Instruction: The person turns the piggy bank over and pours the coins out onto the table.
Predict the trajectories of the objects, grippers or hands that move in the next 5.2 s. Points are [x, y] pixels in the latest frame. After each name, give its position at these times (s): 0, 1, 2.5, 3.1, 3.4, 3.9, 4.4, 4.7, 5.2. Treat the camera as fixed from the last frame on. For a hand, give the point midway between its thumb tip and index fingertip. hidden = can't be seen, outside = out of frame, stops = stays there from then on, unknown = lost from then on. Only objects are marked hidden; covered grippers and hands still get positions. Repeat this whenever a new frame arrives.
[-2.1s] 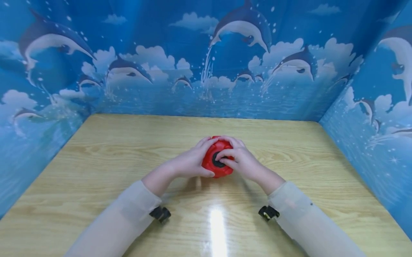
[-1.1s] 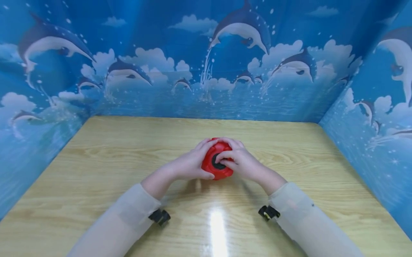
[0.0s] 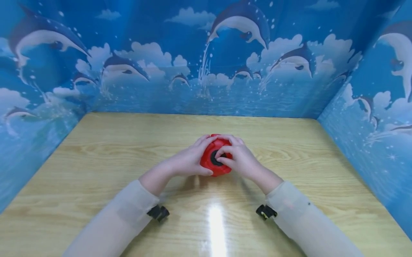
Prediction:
black round piggy bank plug: [217, 158] [216, 158] [217, 159] [218, 159] [218, 159] [221, 160] [225, 159] [227, 160] [233, 161]
right hand: [216, 160] [218, 159] [218, 160] [220, 160] [220, 160] [222, 160] [225, 161] [227, 162] [232, 162]

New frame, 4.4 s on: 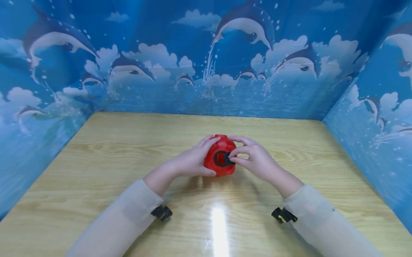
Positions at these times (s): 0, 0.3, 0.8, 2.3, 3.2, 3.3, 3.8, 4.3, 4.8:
black round piggy bank plug: [229, 158] [231, 160] [236, 160] [250, 158] [255, 158] [255, 159] [259, 159] [263, 160] [265, 160]
right hand: [229, 161] [231, 161] [236, 162] [250, 160] [254, 160] [255, 160] [259, 160] [262, 161] [266, 161]

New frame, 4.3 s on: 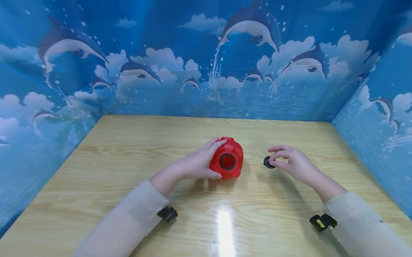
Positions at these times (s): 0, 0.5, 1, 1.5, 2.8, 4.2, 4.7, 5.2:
black round piggy bank plug: [269, 162] [271, 163] [274, 163] [276, 164] [280, 166] [283, 167] stops
right hand: [269, 163] [272, 164] [274, 164] [276, 165] [280, 166] [283, 167] stops

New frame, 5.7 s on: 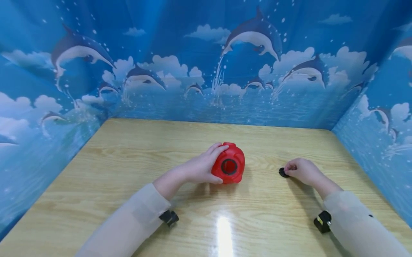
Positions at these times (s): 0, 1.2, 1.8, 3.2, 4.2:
left hand: [226, 164] [226, 164] [225, 163] [217, 154] [221, 155]
right hand: [285, 173] [262, 165] [244, 158] [241, 157] [240, 158]

